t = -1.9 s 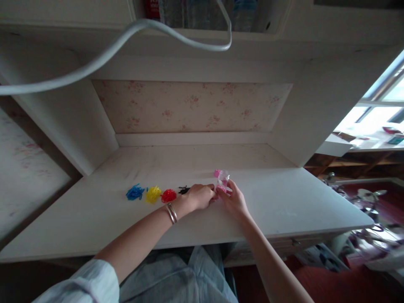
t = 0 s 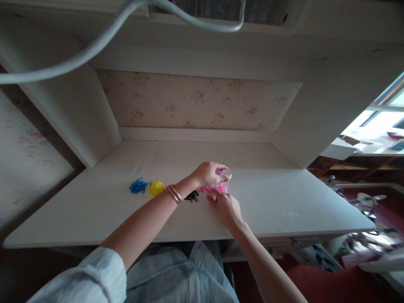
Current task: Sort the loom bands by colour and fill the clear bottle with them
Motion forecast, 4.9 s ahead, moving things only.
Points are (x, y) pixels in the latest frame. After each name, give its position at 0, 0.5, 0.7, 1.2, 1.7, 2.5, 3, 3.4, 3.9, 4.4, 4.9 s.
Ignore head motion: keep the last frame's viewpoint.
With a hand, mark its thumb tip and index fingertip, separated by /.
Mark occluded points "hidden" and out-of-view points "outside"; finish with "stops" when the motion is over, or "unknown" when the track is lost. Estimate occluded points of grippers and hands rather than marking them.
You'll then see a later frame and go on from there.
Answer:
left hand: (229, 180)/(229, 169) (229, 180)/(228, 169) (229, 180)/(228, 169) (228, 181)/(227, 169) (229, 181)/(229, 170) (203, 189)/(202, 187) (207, 177)/(206, 178) (232, 170)/(230, 171) (232, 171)/(230, 172) (232, 183)/(231, 171) (231, 184)/(229, 172)
right hand: (211, 197)/(210, 194) (215, 194)/(213, 195) (226, 193)/(223, 194) (231, 172)/(228, 174) (222, 189)/(224, 177) (223, 189)/(225, 182) (223, 190)/(225, 182) (223, 189)/(225, 181) (223, 190)/(225, 182) (228, 188)/(232, 181) (213, 191)/(212, 188)

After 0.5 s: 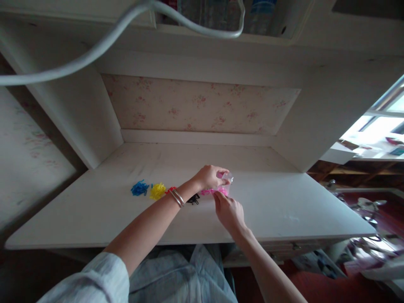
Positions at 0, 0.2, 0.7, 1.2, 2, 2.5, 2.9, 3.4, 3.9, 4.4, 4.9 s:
left hand: (231, 183)/(230, 172) (230, 183)/(229, 172) (229, 184)/(229, 172) (230, 184)/(230, 173) (204, 191)/(203, 189) (209, 179)/(208, 180) (233, 173)/(231, 174) (233, 174)/(232, 175) (233, 186)/(232, 174) stops
right hand: (217, 197)/(215, 197) (228, 196)/(224, 197) (232, 175)/(229, 177) (224, 191)/(225, 180) (224, 192)/(226, 185) (224, 193)/(226, 185) (224, 192)/(226, 184) (224, 193)/(226, 185) (230, 191)/(233, 184) (214, 194)/(213, 190) (215, 195)/(212, 192)

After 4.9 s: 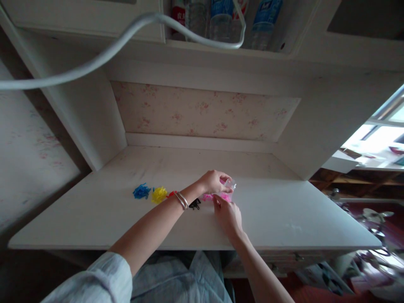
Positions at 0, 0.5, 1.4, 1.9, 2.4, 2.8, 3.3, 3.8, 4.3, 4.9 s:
left hand: (233, 193)/(232, 181) (234, 193)/(232, 181) (233, 192)/(233, 179) (207, 192)/(208, 193) (209, 191)/(208, 192) (213, 182)/(213, 184) (215, 191)/(216, 188) (221, 179)/(221, 180) (237, 182)/(236, 183) (233, 205)/(228, 192)
right hand: (216, 200)/(214, 198) (243, 189)/(240, 185) (225, 199)/(226, 192) (227, 200)/(227, 192) (226, 200)/(227, 195) (226, 201)/(227, 193) (226, 201)/(227, 193) (226, 201)/(227, 193) stops

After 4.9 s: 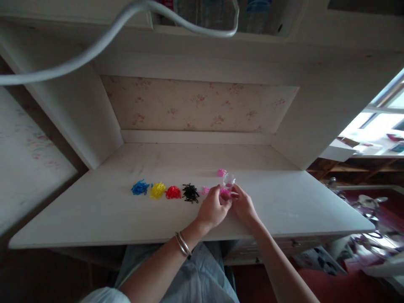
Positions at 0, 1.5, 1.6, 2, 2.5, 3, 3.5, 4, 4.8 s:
small clear bottle: (227, 186) hidden (227, 198) (231, 194) (232, 194) (230, 191) (231, 190) (224, 191) (221, 192)
right hand: (226, 195)/(225, 187) (212, 177)/(209, 178) (224, 174)/(220, 174) (242, 184)/(238, 182) (229, 197)/(229, 188) (227, 197)/(227, 189) (227, 198)/(228, 190) (220, 198)/(221, 191) (216, 200)/(219, 192)

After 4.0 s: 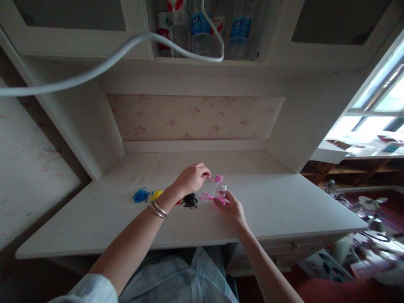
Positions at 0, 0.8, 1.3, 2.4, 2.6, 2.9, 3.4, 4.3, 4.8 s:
small clear bottle: (221, 194) (219, 196) (211, 197) (209, 200) (209, 198) (209, 199) (223, 194) (228, 192) (227, 193)
left hand: (209, 176)/(211, 178) (215, 191)/(216, 180) (214, 207)/(210, 193) (210, 209)/(207, 199) (210, 209)/(208, 199) (210, 209)/(208, 199) (214, 211)/(214, 200) (214, 199)/(214, 196) (215, 184)/(216, 186)
right hand: (218, 201)/(219, 194) (214, 203)/(217, 195) (224, 200)/(216, 192) (219, 183)/(217, 185) (218, 181)/(216, 182) (215, 186)/(210, 186) (219, 197)/(220, 185) (225, 198)/(225, 191) (223, 199)/(224, 192)

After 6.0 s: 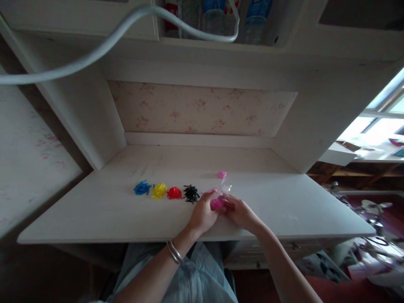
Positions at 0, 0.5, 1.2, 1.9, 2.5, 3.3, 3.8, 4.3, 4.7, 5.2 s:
pink loom bands: (212, 193) (212, 193) (212, 193) (212, 193) (212, 193) (225, 201) (224, 202) (215, 204) (215, 202) (215, 200)
left hand: (223, 207)/(221, 191) (223, 213)/(218, 199) (222, 207)/(216, 192) (218, 207)/(217, 194) (205, 193)/(205, 196) (227, 173)/(226, 175) (229, 178)/(230, 179) (219, 208)/(219, 194) (220, 207)/(215, 194) (217, 204)/(213, 192)
right hand: (224, 209)/(216, 197) (222, 193)/(215, 190) (232, 181)/(229, 182) (221, 203)/(219, 190) (223, 202)/(223, 196) (224, 202)/(223, 195) (223, 202)/(223, 195) (221, 211)/(217, 195) (224, 198)/(219, 197) (234, 179)/(232, 179)

